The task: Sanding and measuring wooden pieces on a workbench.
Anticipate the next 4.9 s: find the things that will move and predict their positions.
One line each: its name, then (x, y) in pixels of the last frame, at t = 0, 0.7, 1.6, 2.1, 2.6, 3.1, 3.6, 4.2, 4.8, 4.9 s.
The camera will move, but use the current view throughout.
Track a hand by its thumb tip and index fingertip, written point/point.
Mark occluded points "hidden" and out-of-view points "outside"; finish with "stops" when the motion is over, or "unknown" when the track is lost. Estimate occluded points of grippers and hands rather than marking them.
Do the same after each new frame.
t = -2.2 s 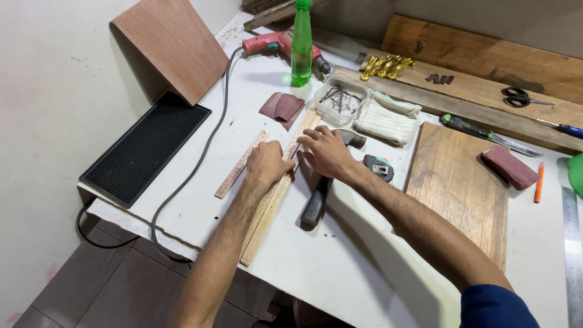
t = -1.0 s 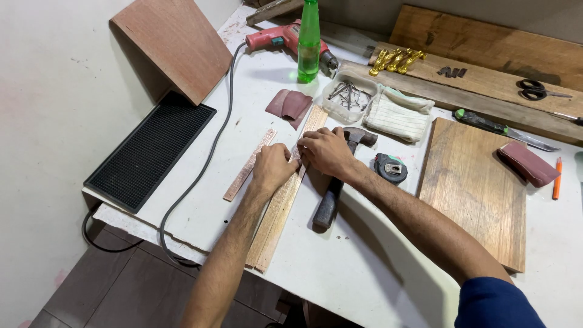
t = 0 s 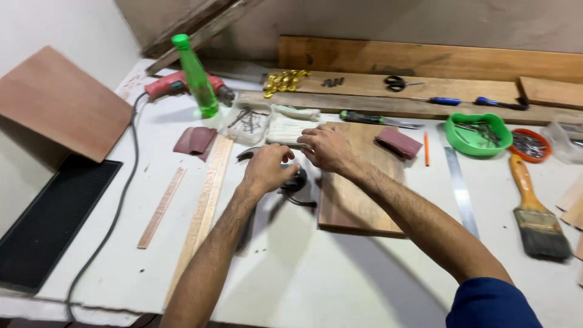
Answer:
long pale wooden strip: hidden hidden outside outside outside outside (493, 140) (355, 152) (365, 129) (366, 126)
folded maroon sandpaper: (399, 142) (399, 142) (399, 142) (399, 142) (399, 142) (399, 142) (399, 142) (379, 138) (368, 143) (368, 143)
yellowish wooden slat: hidden outside outside outside outside (569, 183) stops
left hand: (297, 166)/(287, 159) (525, 211)/(521, 201) outside outside outside (562, 206)/(552, 195) (439, 174)/(430, 164) (344, 172)/(330, 166) (359, 135)/(358, 131) (361, 134)/(358, 132)
right hand: (305, 152)/(299, 142) (557, 197)/(559, 186) outside outside outside outside (486, 137)/(475, 141) (381, 144)/(385, 131) (368, 139)/(365, 130) (369, 138)/(366, 129)

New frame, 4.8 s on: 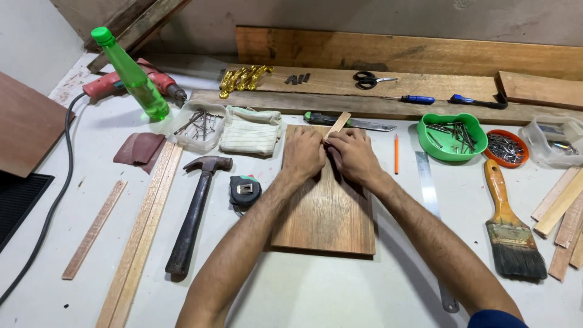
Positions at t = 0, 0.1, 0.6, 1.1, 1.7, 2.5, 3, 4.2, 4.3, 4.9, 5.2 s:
long pale wooden strip: (326, 139) (328, 135) (295, 187) (298, 187) (296, 192) (296, 194) (301, 188) stops
folded maroon sandpaper: (333, 153) (334, 152) (343, 128) (343, 123) (337, 137) (332, 145) (324, 154) (341, 140) (336, 145) (343, 131) (335, 142)
left hand: (320, 145)/(320, 141) (322, 144)/(319, 141) (319, 151)/(323, 145) (324, 157)/(331, 141) (322, 152)/(336, 140) (322, 160)/(324, 147) (325, 161)/(313, 152) (328, 160)/(326, 148) (327, 162)/(324, 149) (326, 165)/(324, 150) (325, 165)/(321, 153)
right hand: (330, 151)/(327, 140) (332, 149)/(329, 138) (340, 122)/(341, 117) (344, 122)/(346, 117) (344, 135)/(340, 128) (336, 142)/(335, 134) (329, 154)/(326, 145) (346, 140)/(344, 133) (342, 145)/(340, 136) (341, 130)/(342, 124) (336, 143)/(333, 135)

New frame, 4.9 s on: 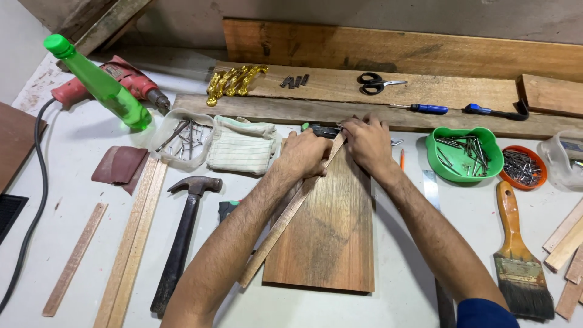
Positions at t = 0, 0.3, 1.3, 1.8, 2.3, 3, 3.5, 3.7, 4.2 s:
long pale wooden strip: (297, 203) (298, 200) (296, 213) (318, 181) (306, 188) (304, 194) (305, 196) (309, 195) (317, 193)
folded maroon sandpaper: (344, 133) (335, 146) (333, 164) (325, 176) (325, 165) (312, 184) (325, 164) (331, 180) (330, 198)
left hand: (326, 175)/(324, 159) (325, 176)/(321, 162) (317, 197)/(315, 184) (316, 197)/(312, 187) (296, 202)/(300, 199) (297, 213)/(300, 206) (296, 200)/(304, 192) (302, 196)/(307, 188) (304, 194)/(305, 191)
right hand: (343, 135)/(343, 127) (337, 150)/(333, 140) (327, 180)/(325, 166) (329, 178)/(326, 168) (325, 169)/(324, 163) (314, 185)/(316, 180) (327, 171)/(326, 163) (333, 188)/(331, 179) (333, 209)/(327, 200)

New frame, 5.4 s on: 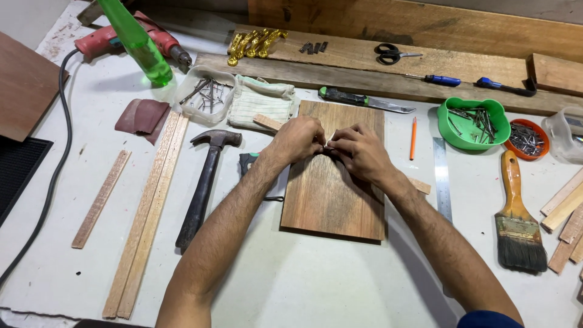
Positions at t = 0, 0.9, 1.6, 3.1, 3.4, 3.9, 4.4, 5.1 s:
long pale wooden strip: (332, 150) (342, 156) (346, 165) (368, 215) (370, 228) (368, 225) (363, 221) (368, 227)
folded maroon sandpaper: (331, 149) (357, 167) (354, 174) (336, 155) (345, 162) (335, 149) (333, 141) (335, 135)
left hand: (321, 151)/(320, 147) (328, 154)/(325, 150) (328, 159)/(325, 148) (333, 153)/(325, 120) (340, 165)/(330, 118) (342, 171)/(325, 111) (341, 179)/(319, 117) (330, 168)/(322, 120)
right hand: (335, 157)/(330, 148) (360, 173)/(355, 165) (356, 182)/(354, 173) (341, 162)/(338, 153) (346, 167)/(344, 158) (339, 151)/(338, 143) (337, 144)/(334, 133) (337, 143)/(332, 133)

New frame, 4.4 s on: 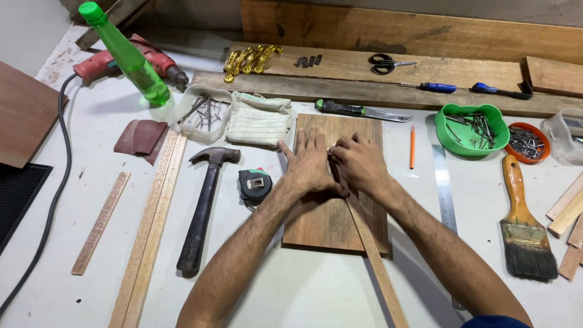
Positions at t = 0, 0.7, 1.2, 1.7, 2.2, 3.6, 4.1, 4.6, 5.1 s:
long pale wooden strip: (366, 237) (373, 244) (380, 252) (376, 260) (320, 180) (52, 257) (64, 240) (66, 262) (74, 255)
folded maroon sandpaper: (332, 157) (334, 151) (332, 146) (355, 137) (374, 142) stops
long pale wooden strip: (143, 228) (143, 228) (143, 228) (143, 228) (143, 228) (143, 228) (158, 181) (164, 183) (166, 182)
left hand: (342, 195)/(317, 133) (331, 184)/(320, 135) (342, 191)/(321, 138) (339, 181)/(349, 167) (312, 155)/(312, 150) (149, 272)/(131, 260) (145, 261)/(131, 247) (149, 259)/(131, 245) (146, 254)/(135, 242)
right hand: (337, 159)/(333, 148) (336, 158)/(331, 148) (336, 149)/(331, 142) (357, 159)/(361, 147) (337, 168)/(337, 164) (161, 234)/(140, 241) (158, 232)/(144, 230) (175, 214)/(156, 213) (181, 215)/(159, 216)

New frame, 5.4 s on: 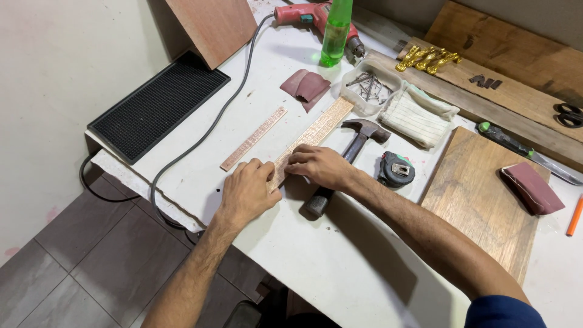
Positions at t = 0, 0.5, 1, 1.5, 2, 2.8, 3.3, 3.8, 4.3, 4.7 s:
long pale wooden strip: (284, 160) (304, 169) (304, 169) (304, 169) hidden hidden hidden hidden hidden hidden
long pale wooden strip: (311, 136) (321, 130) (321, 130) (321, 130) hidden hidden hidden hidden hidden hidden
left hand: (273, 191)/(268, 175) (288, 184)/(283, 166) (398, 158)/(396, 141) outside outside outside outside outside outside outside
right hand: (305, 174)/(287, 167) (305, 171)/(297, 162) (428, 148)/(426, 137) outside outside outside outside outside outside outside

